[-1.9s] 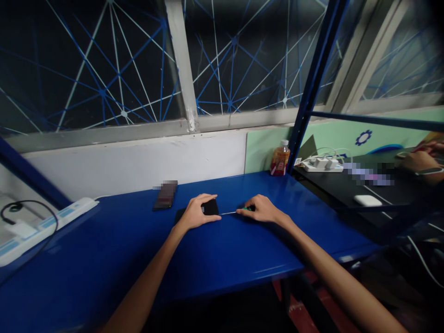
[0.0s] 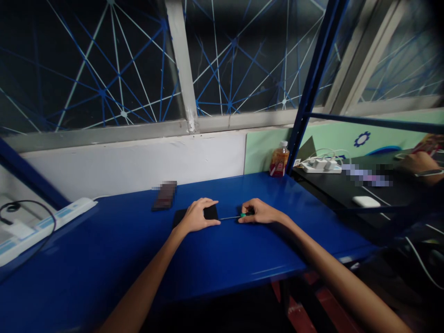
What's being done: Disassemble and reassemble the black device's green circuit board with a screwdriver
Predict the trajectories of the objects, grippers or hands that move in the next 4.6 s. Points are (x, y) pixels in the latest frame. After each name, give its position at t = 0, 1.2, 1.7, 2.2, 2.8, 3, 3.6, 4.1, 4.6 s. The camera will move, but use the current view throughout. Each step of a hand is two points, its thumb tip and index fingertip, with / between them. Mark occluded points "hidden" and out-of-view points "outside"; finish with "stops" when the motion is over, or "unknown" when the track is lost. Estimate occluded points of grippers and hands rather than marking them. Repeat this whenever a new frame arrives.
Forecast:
right hand: (240, 221)/(247, 220) (237, 217)/(248, 221) (234, 213)/(246, 222) (238, 220)/(247, 220) (234, 210)/(246, 218) (235, 216)/(247, 217) (236, 216)/(246, 218) (234, 216)/(243, 216) (238, 222)/(244, 215)

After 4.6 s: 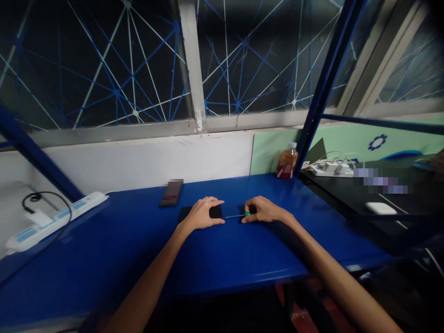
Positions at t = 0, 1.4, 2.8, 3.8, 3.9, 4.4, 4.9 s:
left hand: (225, 222)/(226, 202) (225, 222)/(227, 205) (225, 222)/(226, 204) (224, 222)/(225, 212) (224, 222)/(225, 212) (224, 221)/(225, 214) (224, 221)/(225, 217)

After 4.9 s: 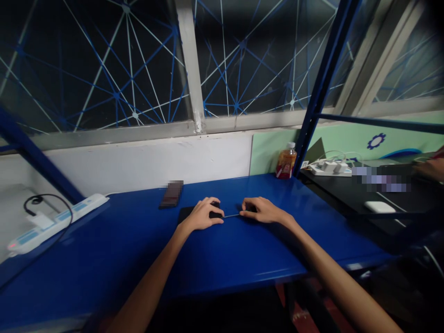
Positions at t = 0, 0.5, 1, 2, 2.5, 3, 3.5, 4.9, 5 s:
green and black screwdriver: (245, 214) (245, 214) (246, 215) (244, 214) (245, 215) (245, 214) (245, 214) (251, 202) (251, 202)
left hand: (224, 222)/(224, 218) (224, 221)/(224, 219) (225, 222)/(224, 220) (224, 221)/(225, 219) (224, 222)/(224, 220) (224, 221)/(224, 219) (224, 221)/(224, 219) (213, 224)/(217, 201) (212, 224)/(216, 202)
right hand: (241, 215)/(244, 212) (243, 223)/(247, 214) (243, 221)/(249, 216) (240, 217)/(247, 217) (242, 223)/(248, 214) (241, 215)/(246, 215) (243, 222)/(248, 213) (247, 207)/(254, 203) (248, 207)/(254, 203)

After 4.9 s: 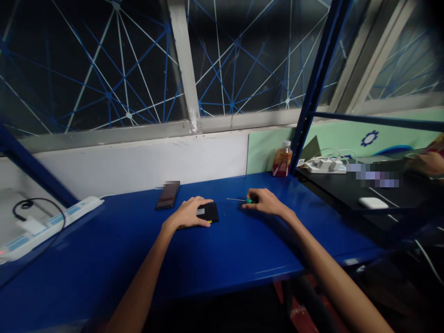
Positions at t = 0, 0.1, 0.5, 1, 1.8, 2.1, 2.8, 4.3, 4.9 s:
flat black rectangular device: (196, 215) (197, 215) (197, 215) (203, 214) (204, 211) (205, 211) (199, 216) stops
green and black screwdriver: (248, 201) (247, 201) (247, 201) (250, 200) (240, 214) (253, 228) (233, 194) (244, 205) (243, 208)
left hand: (210, 224)/(214, 201) (208, 224)/(213, 202) (210, 223)/(213, 205) (216, 221)/(216, 204) (217, 217)/(216, 203) (217, 218)/(216, 202) (215, 209)/(206, 191) (206, 230)/(208, 205) (222, 232)/(225, 209)
right hand: (244, 206)/(251, 202) (244, 206)/(250, 202) (244, 206)/(250, 202) (246, 206)/(253, 202) (237, 221)/(245, 215) (249, 235)/(258, 230) (230, 199)/(236, 196) (241, 202)/(251, 209) (240, 204)/(248, 210)

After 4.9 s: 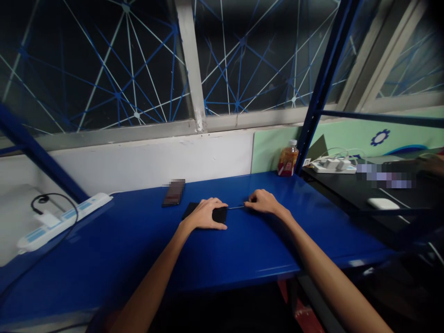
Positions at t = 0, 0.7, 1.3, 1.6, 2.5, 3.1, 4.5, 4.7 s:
left hand: (227, 229)/(230, 207) (228, 230)/(230, 206) (229, 228)/(229, 204) (229, 227)/(228, 204) (229, 227)/(228, 204) (230, 225)/(227, 203) (228, 224)/(224, 196) (228, 224)/(224, 196)
right hand: (245, 203)/(253, 209) (245, 203)/(254, 209) (242, 203)/(254, 212) (241, 203)/(253, 211) (243, 211)/(252, 211) (244, 202)/(247, 206) stops

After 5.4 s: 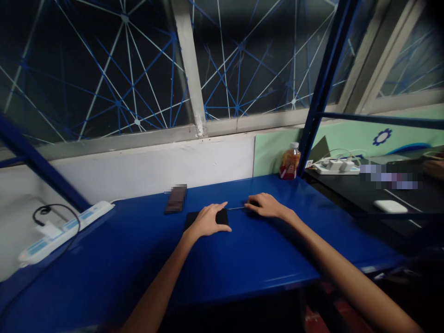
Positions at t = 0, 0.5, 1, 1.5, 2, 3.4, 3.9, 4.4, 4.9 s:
left hand: (233, 231)/(227, 201) (233, 231)/(228, 201) (233, 231)/(228, 201) (233, 231)/(228, 200) (233, 230)/(228, 200) (233, 231)/(228, 201) (232, 230)/(227, 202) (234, 230)/(234, 209) (235, 229)/(235, 213)
right hand: (246, 205)/(251, 208) (244, 211)/(251, 209) (246, 216)/(251, 209) (247, 212)/(254, 208) stops

